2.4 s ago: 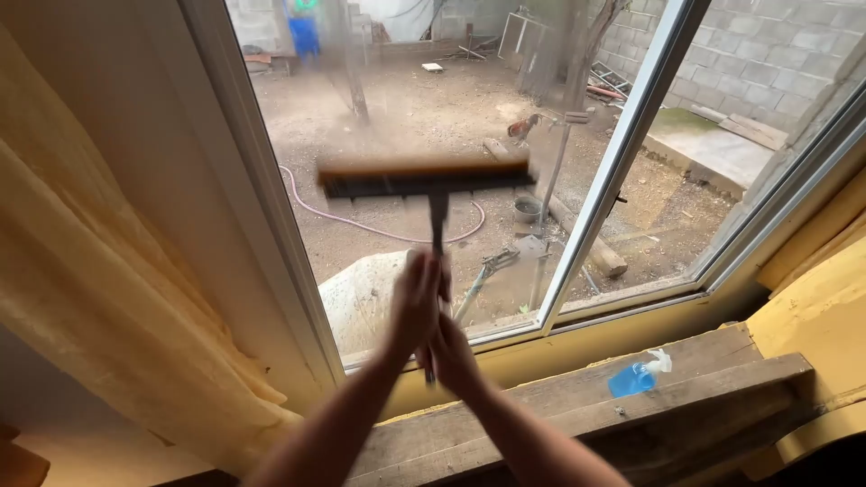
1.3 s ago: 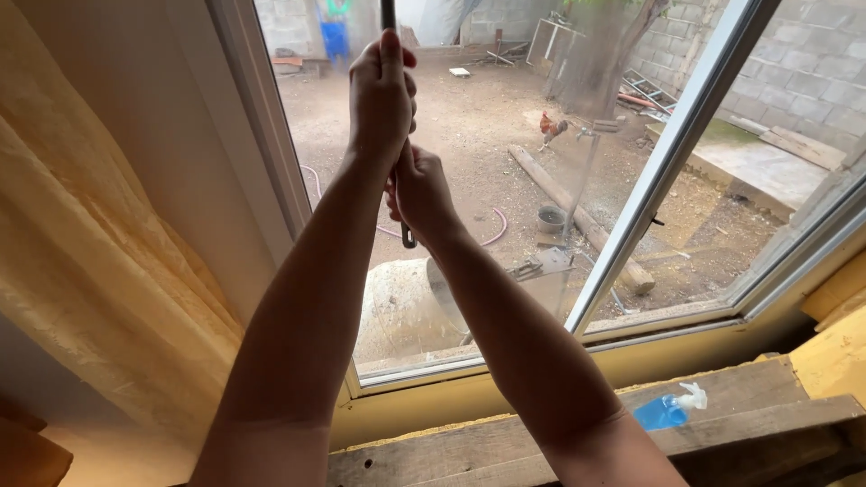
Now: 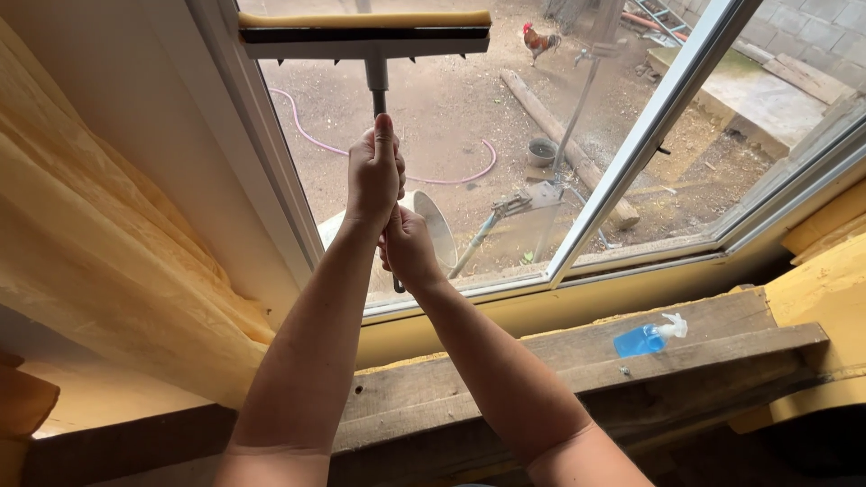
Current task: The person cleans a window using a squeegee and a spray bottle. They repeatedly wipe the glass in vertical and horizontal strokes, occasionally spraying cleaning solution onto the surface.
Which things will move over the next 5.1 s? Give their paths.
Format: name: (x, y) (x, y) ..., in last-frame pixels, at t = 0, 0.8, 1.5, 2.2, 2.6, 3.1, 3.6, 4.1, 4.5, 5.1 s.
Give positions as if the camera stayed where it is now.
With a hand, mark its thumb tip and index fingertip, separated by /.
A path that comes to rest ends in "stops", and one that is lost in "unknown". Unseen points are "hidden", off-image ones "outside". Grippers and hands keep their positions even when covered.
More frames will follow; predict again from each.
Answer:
squeegee with yellow sponge and gray handle: (377, 76) (384, 170) (392, 238) (396, 273) (399, 281) (484, 223) outside outside outside (565, 110)
left hand: (380, 112)/(395, 152) (386, 196)/(402, 228) (393, 258)/(407, 284) (396, 290)/(412, 316) (397, 301)/(413, 323) (484, 256)/(488, 271) outside outside (618, 43)/(624, 74) (572, 146)/(580, 172)
right hand: (395, 195)/(382, 231) (401, 263)/(389, 292) (402, 315)/(392, 337) (407, 348)/(397, 372) (414, 350)/(402, 379) (471, 306)/(465, 346) (645, 43)/(623, 100) (644, 29)/(628, 78) (597, 122)/(582, 158) (560, 209)/(546, 234)

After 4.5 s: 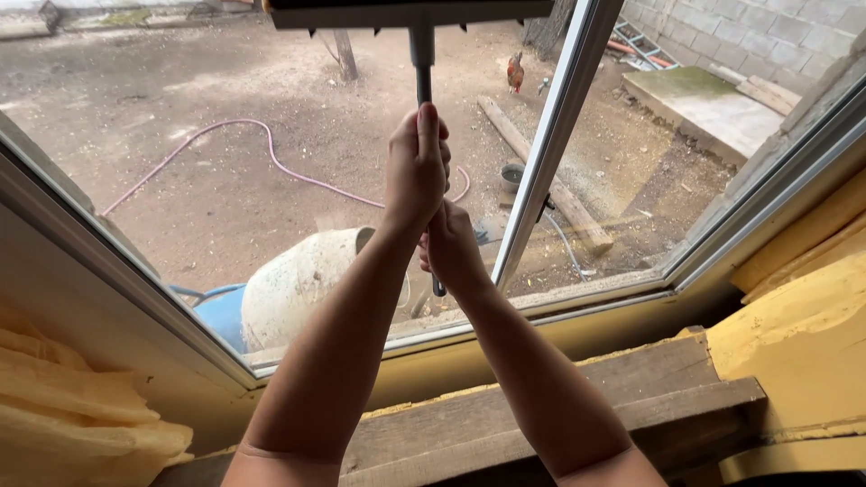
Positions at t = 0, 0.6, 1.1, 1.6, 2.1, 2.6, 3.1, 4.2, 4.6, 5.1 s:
squeegee with yellow sponge and gray handle: (422, 47) (424, 167) (425, 240) (424, 284) (424, 310) (421, 331) (290, 385) (316, 354) (375, 337) (441, 327)
left hand: (426, 107)/(448, 137) (426, 207)/(442, 234) (428, 269)/(441, 293) (428, 310)/(441, 331) (430, 334)/(441, 355) (431, 354)/(444, 373) (340, 383)/(335, 385) (358, 355)/(362, 360) (415, 340)/(419, 347) (476, 342)/(478, 350)
right hand: (432, 187)/(421, 226) (433, 272)/(420, 299) (427, 327)/(417, 351) (437, 363)/(428, 382) (441, 390)/(433, 414) (449, 405)/(445, 431) (352, 412)/(364, 414) (374, 384)/(387, 392) (433, 368)/(443, 378) (488, 370)/(495, 385)

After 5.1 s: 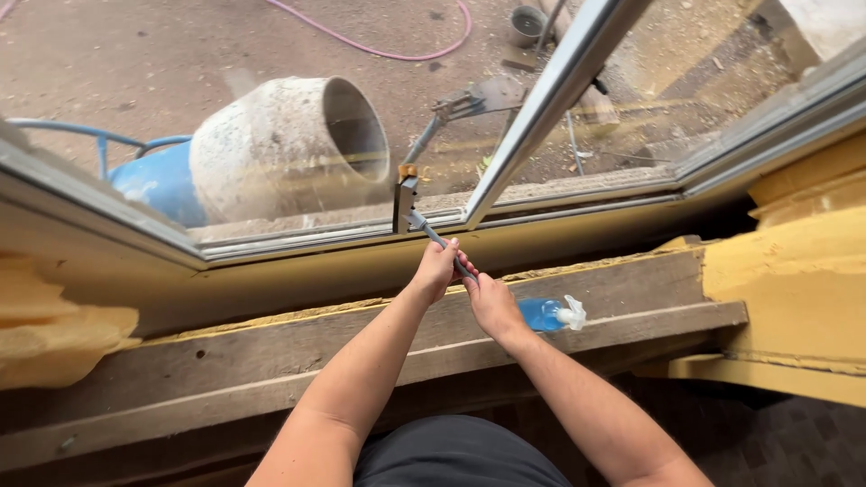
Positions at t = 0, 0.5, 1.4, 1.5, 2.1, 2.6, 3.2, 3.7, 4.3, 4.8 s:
squeegee with yellow sponge and gray handle: (418, 221) (472, 215) (244, 271) (230, 274) (209, 264) (283, 252) (366, 239) (407, 230) (450, 224) (460, 216)
left hand: (457, 239)/(458, 247) (501, 243)/(500, 250) (289, 271)/(309, 281) (276, 270)/(291, 276) (256, 265)/(268, 271) (323, 255)/(337, 265) (398, 248)/(408, 261) (439, 242)/(446, 255) (474, 246)/(478, 259) (481, 243)/(483, 256)
right hand: (467, 276)/(473, 290) (497, 281)/(498, 297) (324, 305)/(320, 293) (309, 302)/(310, 295) (280, 299)/(291, 298) (345, 291)/(356, 293) (420, 286)/(428, 295) (457, 279)/(465, 290) (485, 282)/(488, 294) (488, 279)/(487, 291)

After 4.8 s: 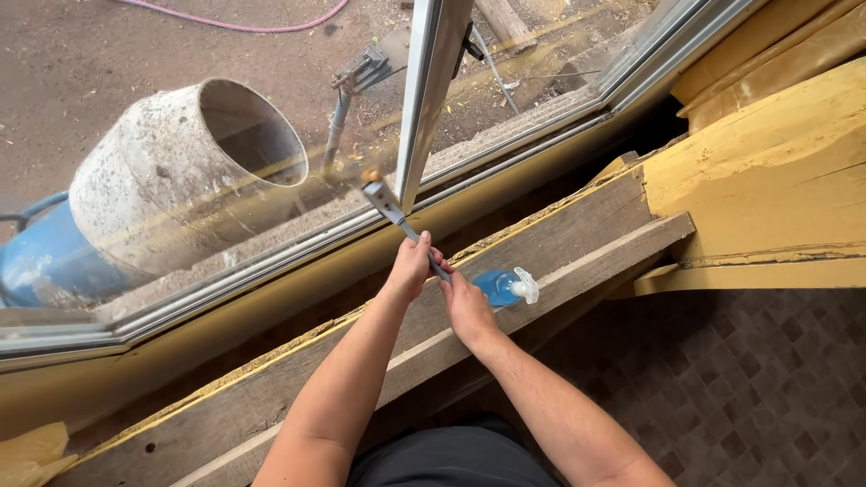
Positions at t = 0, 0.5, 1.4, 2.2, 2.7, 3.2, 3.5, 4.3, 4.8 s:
squeegee with yellow sponge and gray handle: (395, 215) (409, 197) (370, 289) outside hidden hidden outside hidden outside
left hand: (426, 233)/(433, 245) (439, 217)/(449, 237) (410, 316)/(414, 329) outside unknown
right hand: (441, 279)/(445, 288) (448, 276)/(451, 290) (432, 359)/(429, 388) (119, 443)/(144, 486) unknown

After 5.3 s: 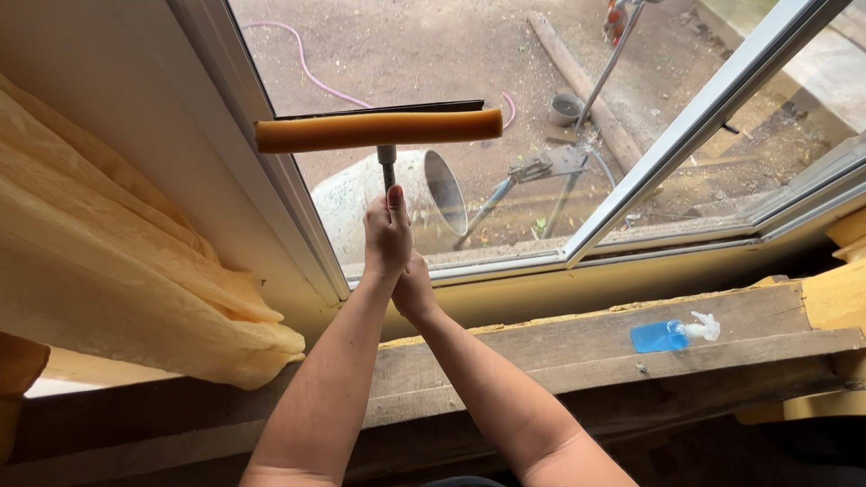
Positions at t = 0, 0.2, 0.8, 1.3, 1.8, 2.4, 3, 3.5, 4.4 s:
squeegee with yellow sponge and gray handle: (387, 154) (390, 175) (394, 227) (393, 244) (430, 239) (659, 129) outside outside (544, 154)
left hand: (393, 188)/(407, 218) (397, 205)/(409, 234) (398, 250)/(410, 276) (397, 263)/(408, 291) (429, 268)/(442, 284) outside outside (619, 59)/(612, 104) (556, 178)/(556, 211)
right hand: (467, 269)/(457, 288) (472, 290)/(462, 309) (422, 304)/(411, 325) (399, 306)/(388, 325) (426, 309)/(416, 329) outside/(678, 62) (654, 43)/(628, 90) (582, 141)/(569, 172) (528, 234)/(518, 253)

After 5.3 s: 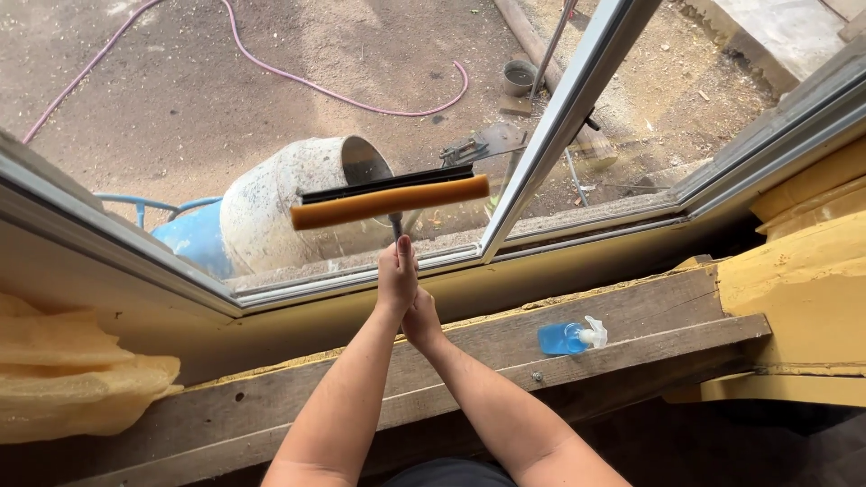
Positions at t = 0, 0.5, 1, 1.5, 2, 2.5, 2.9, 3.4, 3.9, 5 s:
squeegee with yellow sponge and gray handle: (395, 216) (398, 217) outside (555, 70) (538, 98) outside (485, 46) (464, 152) (454, 201) (451, 234)
left hand: (401, 237)/(412, 267) (407, 244)/(422, 274) outside outside outside outside/(540, 30) (493, 95)/(492, 149) (468, 175)/(472, 210) (462, 221)/(466, 252) (459, 257)/(470, 283)
right hand: (396, 289)/(389, 303) (416, 291)/(407, 319) (563, 56)/(509, 119) outside outside (509, 77)/(488, 133) (474, 163)/(453, 197) (459, 227)/(442, 244) (453, 273)/(437, 280) (466, 302)/(452, 323)

